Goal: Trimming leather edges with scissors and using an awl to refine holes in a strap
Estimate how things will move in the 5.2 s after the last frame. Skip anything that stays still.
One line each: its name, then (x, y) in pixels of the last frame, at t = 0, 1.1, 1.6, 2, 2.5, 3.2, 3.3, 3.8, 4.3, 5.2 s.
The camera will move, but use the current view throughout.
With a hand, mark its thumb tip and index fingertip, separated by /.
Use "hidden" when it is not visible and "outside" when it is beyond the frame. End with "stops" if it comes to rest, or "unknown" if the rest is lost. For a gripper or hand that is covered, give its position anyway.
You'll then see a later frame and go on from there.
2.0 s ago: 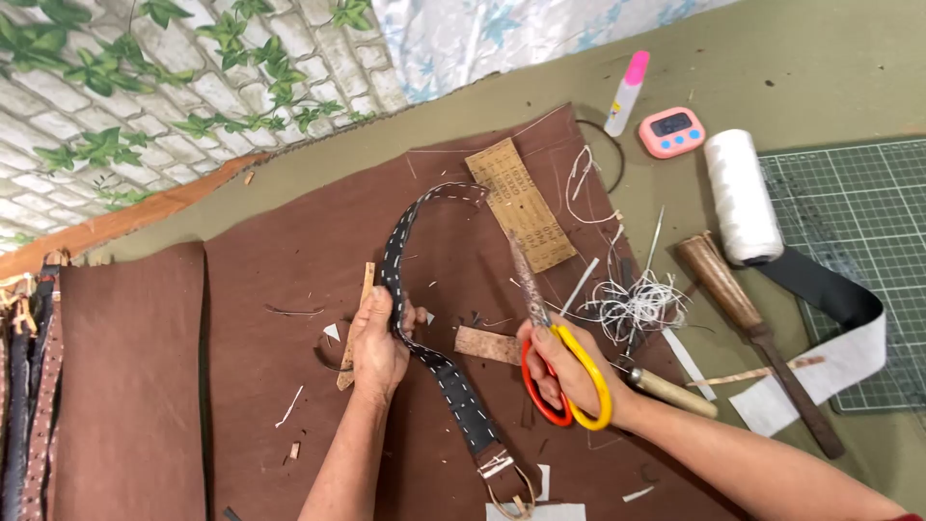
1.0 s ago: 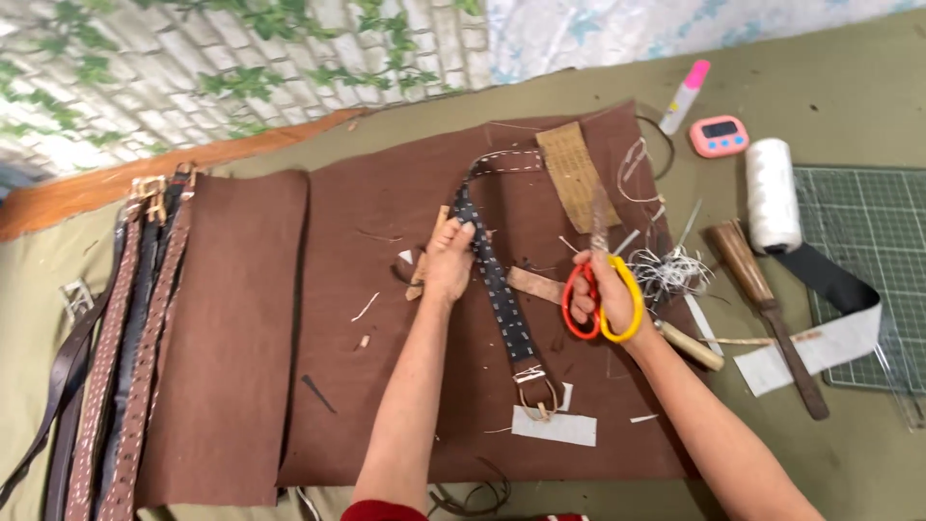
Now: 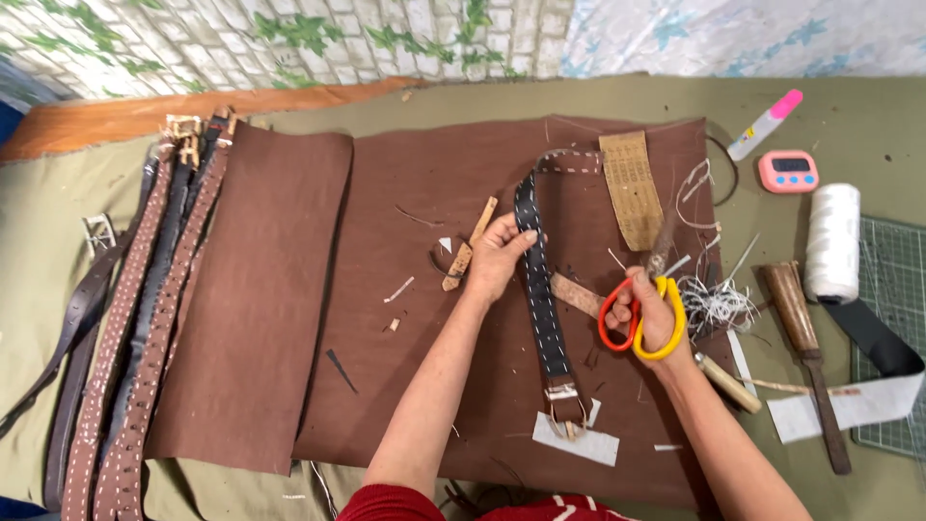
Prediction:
black leather belt with white stitching and buckle: (531, 243) (563, 317) (506, 335) (505, 348) (509, 347) (521, 336) (521, 335) (533, 339) (541, 311) (531, 305)
scissors with red and yellow handles: (651, 278) (609, 333) (625, 342) (616, 372) (622, 363) (599, 395) (595, 399) (591, 404) (616, 360) (596, 350)
left hand: (538, 233)/(531, 214) (549, 301)/(551, 275) (499, 303)/(507, 290) (503, 322)/(519, 296) (495, 321)/(509, 322) (501, 303)/(509, 300) (503, 303)/(510, 300) (515, 304)/(523, 297) (541, 267)/(543, 271) (531, 262)/(533, 268)
right hand: (639, 273)/(627, 271) (567, 360)/(580, 331) (589, 367)/(600, 337) (586, 398)/(590, 362) (591, 386)/(596, 357) (647, 416)/(566, 415) (642, 423)/(563, 419) (622, 417)/(559, 417) (610, 379)/(593, 374) (568, 371)/(607, 362)

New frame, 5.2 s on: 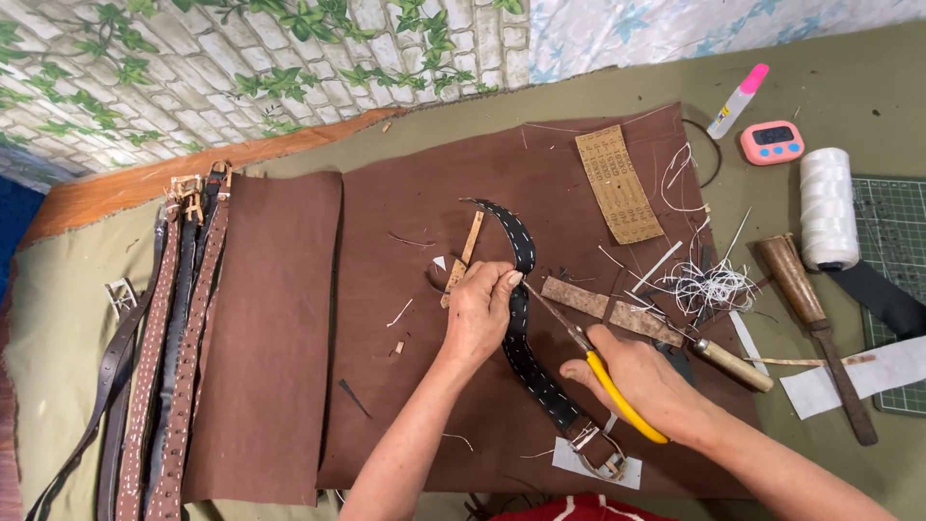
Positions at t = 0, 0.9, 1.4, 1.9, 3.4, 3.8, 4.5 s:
black leather belt with white stitching and buckle: (518, 316) (515, 319) (515, 328) (522, 338) (524, 341) (516, 343) (508, 351)
scissors with red and yellow handles: (590, 352) (580, 357) (576, 359) (588, 380) (604, 397) (612, 409) (621, 422)
left hand: (512, 274)/(516, 279) (506, 289)/(511, 290) (505, 289)/(509, 294) (510, 300)/(517, 297) (525, 318)/(532, 303) (516, 322)/(529, 318) (520, 333)/(531, 341)
right hand: (565, 375)/(603, 362) (579, 351)/(563, 385) (557, 369)/(563, 380) (610, 368)/(581, 410) (624, 392)/(582, 423) (632, 406)/(595, 439) (637, 424)/(614, 458)

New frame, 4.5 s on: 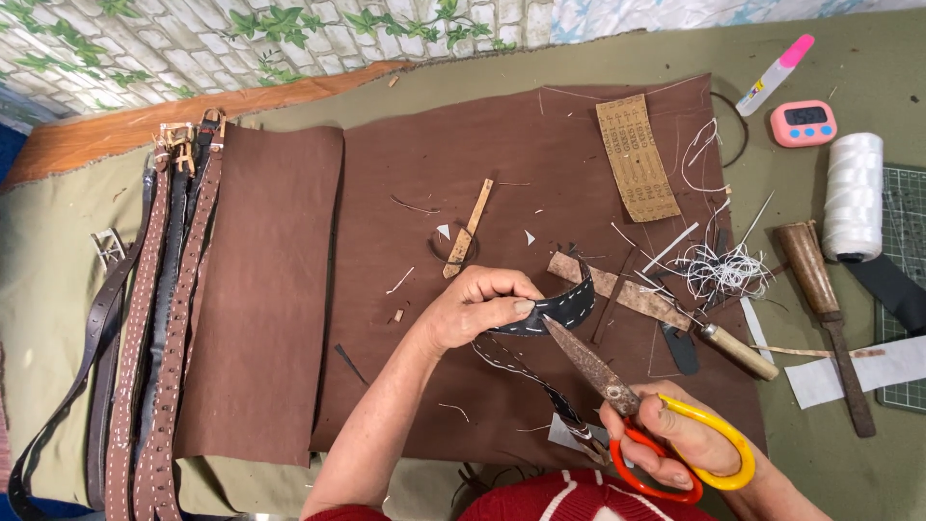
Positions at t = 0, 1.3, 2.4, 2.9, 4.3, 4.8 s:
black leather belt with white stitching and buckle: (515, 324) (537, 327) (526, 332) (528, 328) (528, 342) (517, 350)
scissors with red and yellow handles: (627, 402) (620, 385) (629, 376) (644, 392) (639, 394) (632, 396)
left hand: (530, 307)/(539, 315) (536, 297)/(541, 282) (526, 302)/(539, 296) (525, 295)/(535, 279) (528, 317)/(538, 310) (525, 321)/(539, 320)
right hand: (644, 406)/(615, 437) (635, 412)/(593, 403) (606, 411)/(632, 391) (646, 408)/(621, 410) (637, 403)/(619, 419) (632, 408)/(624, 433)

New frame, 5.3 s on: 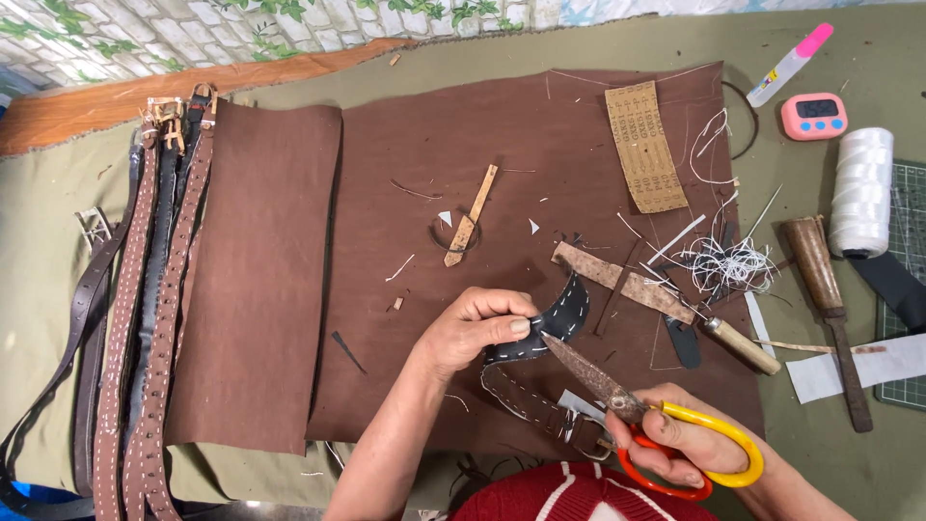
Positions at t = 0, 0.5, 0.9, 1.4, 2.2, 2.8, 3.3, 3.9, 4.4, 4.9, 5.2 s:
black leather belt with white stitching and buckle: (515, 347) (521, 350) (527, 354) (524, 333) stops
scissors with red and yellow handles: (631, 407) (632, 409) (636, 413) (632, 401) (631, 375) (650, 395) (644, 380) (643, 367) stops
left hand: (529, 327)/(537, 334) (534, 325)/(535, 326) (528, 358)/(565, 301) (545, 328)/(547, 317) (535, 311)/(531, 309) (544, 323)/(540, 319) (530, 312)/(529, 306) (535, 316)/(529, 309) (535, 324)/(529, 324) (531, 321)/(528, 317) (532, 319)/(528, 316)
right hand: (646, 419)/(624, 449) (646, 423)/(626, 448) (659, 419)/(631, 450) (641, 421)/(621, 439) (603, 418)/(637, 363) (673, 414)/(626, 419) (626, 415)/(641, 355) (626, 407)/(647, 343) (645, 414)/(656, 348) (646, 406)/(646, 350) (639, 394)/(649, 347)

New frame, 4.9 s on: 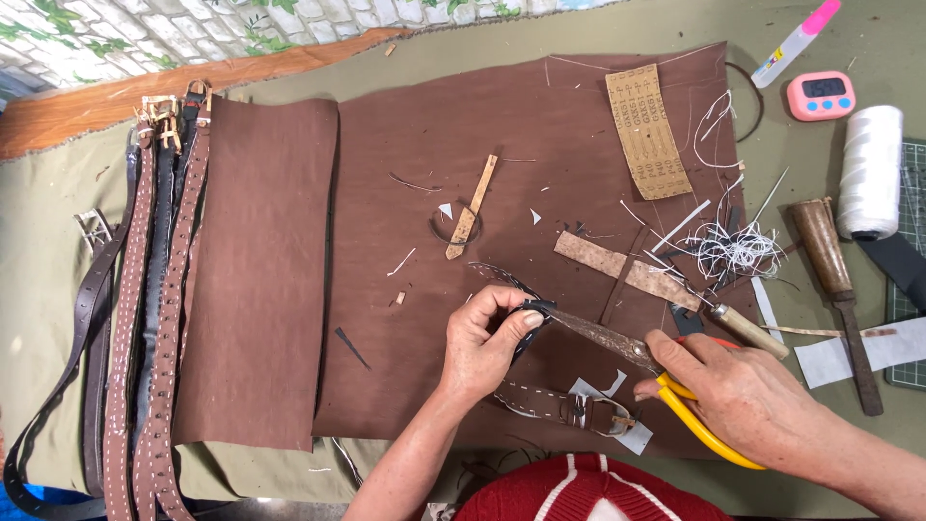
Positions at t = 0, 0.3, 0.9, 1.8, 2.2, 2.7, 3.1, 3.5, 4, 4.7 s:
black leather belt with white stitching and buckle: (530, 327) (531, 327) (530, 326) (529, 312) (528, 312) (526, 309) (535, 323) (535, 325) (539, 361) (534, 356)
scissors with red and yellow handles: (651, 362) (653, 357) (644, 368) (636, 370) (626, 373) (618, 371) (667, 358) (632, 394) stops
left hand: (535, 313)/(531, 309) (535, 311)/(531, 308) (535, 311)/(531, 305) (542, 309)/(531, 301) (537, 308)/(530, 302) (538, 309)/(529, 305) (536, 310)/(518, 282) (540, 316)/(522, 282) (542, 312)/(545, 292) (538, 311)/(538, 296)
right hand: (653, 396)/(651, 339) (645, 384)/(654, 337) (626, 395)/(644, 384) (615, 418)/(637, 346) (603, 422)/(626, 354) (598, 405)/(625, 369) (673, 366)/(634, 372) (647, 423)/(607, 414) (637, 411)/(598, 405) (655, 425)/(600, 412)

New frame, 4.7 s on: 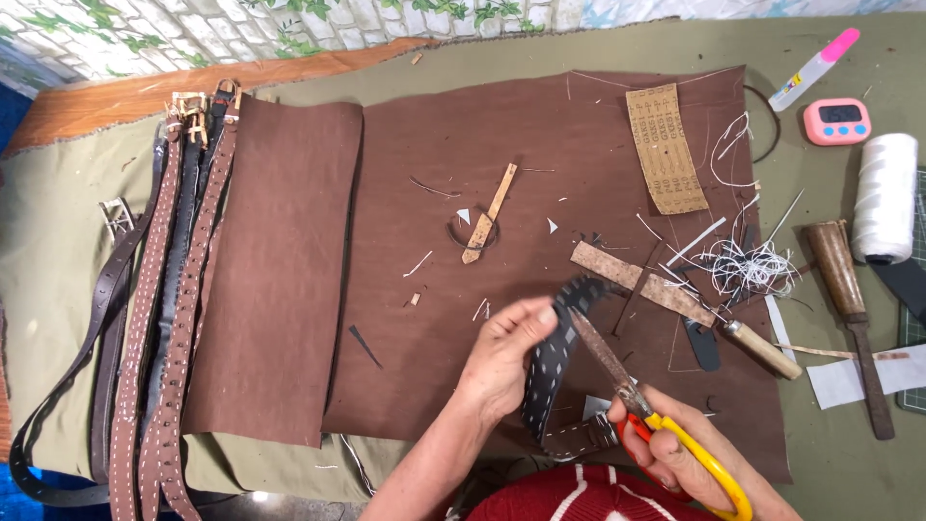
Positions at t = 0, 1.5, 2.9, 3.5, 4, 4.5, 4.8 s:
black leather belt with white stitching and buckle: (547, 362) (543, 309) (548, 310) (559, 312) (553, 309) (552, 311) (543, 325)
scissors with red and yellow handles: (638, 404) (594, 394) (598, 397) (606, 393) (605, 396) (598, 396) (608, 400)
left hand: (553, 318)/(554, 304) (512, 293)/(506, 281) (515, 309)/(509, 304) (512, 310)/(507, 309) (516, 323)/(507, 316) (517, 315)/(510, 311) (518, 319)/(510, 318)
right hand: (667, 434)/(610, 422) (618, 418)/(565, 413) (630, 414)/(572, 420) (664, 388)/(590, 428) (647, 394)/(586, 427) (612, 396)/(580, 429) (628, 402)/(596, 435)

